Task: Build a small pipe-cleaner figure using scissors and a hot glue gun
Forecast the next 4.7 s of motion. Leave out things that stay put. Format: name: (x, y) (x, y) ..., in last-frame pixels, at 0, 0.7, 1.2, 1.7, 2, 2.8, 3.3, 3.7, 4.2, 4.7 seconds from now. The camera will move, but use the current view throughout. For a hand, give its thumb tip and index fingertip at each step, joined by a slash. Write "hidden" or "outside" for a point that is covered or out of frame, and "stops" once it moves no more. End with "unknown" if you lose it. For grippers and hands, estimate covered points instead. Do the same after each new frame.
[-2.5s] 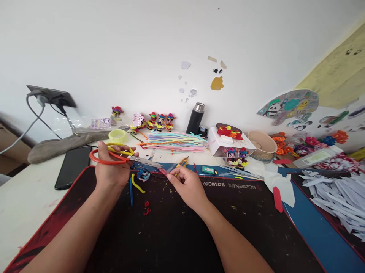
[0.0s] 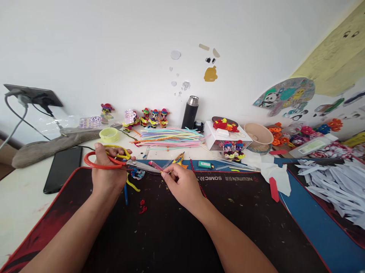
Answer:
scissors with orange and yellow handles: (123, 162) (124, 162) (107, 156) (104, 156) (106, 155) (105, 156) (113, 157) (117, 158) stops
pink lighter: (156, 166) (156, 166) (156, 166) (156, 166) (156, 166) (152, 163) (153, 198) (144, 190) (142, 188) (140, 190)
left hand: (99, 138)/(114, 155) (99, 139)/(114, 155) (71, 139)/(96, 152) (72, 137)/(95, 151) (74, 138)/(95, 151) (73, 138)/(95, 151) (82, 138)/(102, 150) (90, 139)/(107, 152) (89, 139)/(106, 153) (92, 140)/(107, 153)
right hand: (164, 173)/(164, 176) (165, 170)/(164, 173) (164, 170)/(164, 174) (139, 197)/(140, 198) (154, 186)/(156, 187) (150, 167)/(156, 166) (141, 194)/(152, 190) (141, 189)/(149, 191) (141, 184)/(144, 190) (137, 189)/(143, 195)

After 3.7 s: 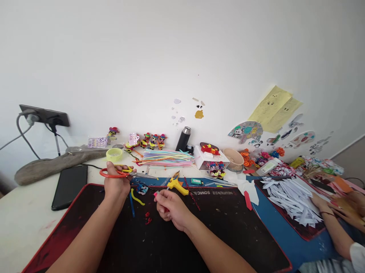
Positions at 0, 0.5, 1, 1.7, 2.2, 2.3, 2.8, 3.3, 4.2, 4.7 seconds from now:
right hand: (155, 195)/(157, 201) (156, 191)/(154, 199) (153, 195)/(152, 204) (149, 188)/(158, 201) (152, 186)/(159, 197) stops

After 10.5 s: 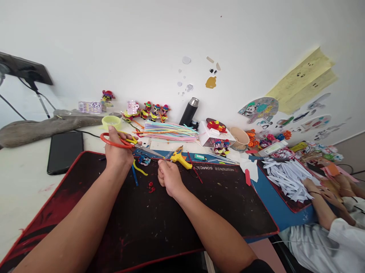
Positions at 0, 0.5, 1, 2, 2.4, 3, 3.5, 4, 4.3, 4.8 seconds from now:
pink lighter: hidden hidden hidden hidden hidden hidden (165, 189) (174, 187) (176, 194) (176, 194)
left hand: (109, 120)/(124, 138) (110, 120)/(125, 138) (106, 120)/(123, 138) (108, 121)/(125, 139) (110, 122)/(125, 139) (105, 122)/(122, 138) (110, 122)/(125, 139) (115, 123)/(126, 139) (121, 123)/(128, 139) (123, 122)/(132, 140)
right hand: (156, 159)/(164, 170) (156, 159)/(164, 171) (156, 159)/(163, 171) (155, 158)/(163, 170) (155, 159)/(163, 170) (161, 164)/(163, 177) (156, 195)/(159, 192) (163, 191)/(164, 186) (169, 170)/(169, 174) (167, 166)/(167, 168)

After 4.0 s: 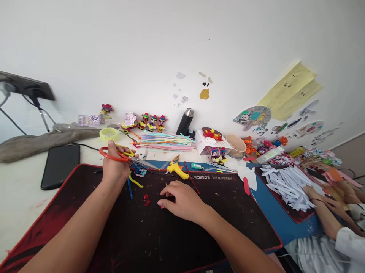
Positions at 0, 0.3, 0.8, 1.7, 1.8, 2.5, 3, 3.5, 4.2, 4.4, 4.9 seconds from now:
scissors with orange and yellow handles: (129, 159) (131, 158) (134, 159) (136, 159) (136, 159) (136, 159) (137, 159) (138, 158) (140, 160) (141, 159) (143, 158)
pink lighter: (170, 199) (171, 207) stops
left hand: (112, 136)/(122, 151) (117, 136)/(124, 151) (119, 135)/(127, 152) (120, 135)/(129, 152) (121, 135)/(130, 152) (125, 136)/(130, 151) (119, 138)/(130, 150) (124, 137)/(132, 150) (126, 136)/(135, 150) (123, 136)/(135, 150) (127, 135)/(139, 148)
right hand: (159, 204)/(160, 198) (165, 182)/(164, 185) (163, 177)/(163, 179) (164, 177)/(164, 179) (164, 177)/(164, 179) (164, 178)/(164, 180) (164, 175)/(164, 178) (165, 174)/(166, 177) (164, 178)/(165, 180) (166, 176)/(166, 178) (168, 172)/(169, 176)

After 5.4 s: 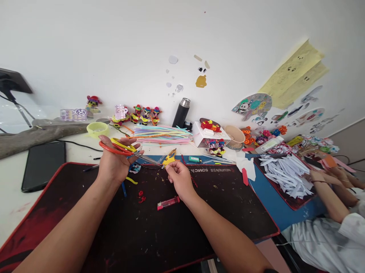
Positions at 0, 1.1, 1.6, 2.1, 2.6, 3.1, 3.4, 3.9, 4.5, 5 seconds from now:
scissors with orange and yellow handles: (132, 153) (133, 154) (130, 155) (128, 156) stops
left hand: (105, 129)/(128, 141) (107, 134)/(128, 145) (101, 138)/(125, 146) (103, 135)/(121, 147) (101, 134)/(120, 148) stops
right hand: (165, 165)/(168, 168) (165, 163)/(168, 166) (163, 163)/(166, 167) (162, 164)/(165, 168) (161, 165)/(164, 168) (161, 165)/(164, 168) (161, 165)/(164, 169) (161, 166)/(164, 169) (164, 193)/(163, 187) (159, 212)/(164, 204)

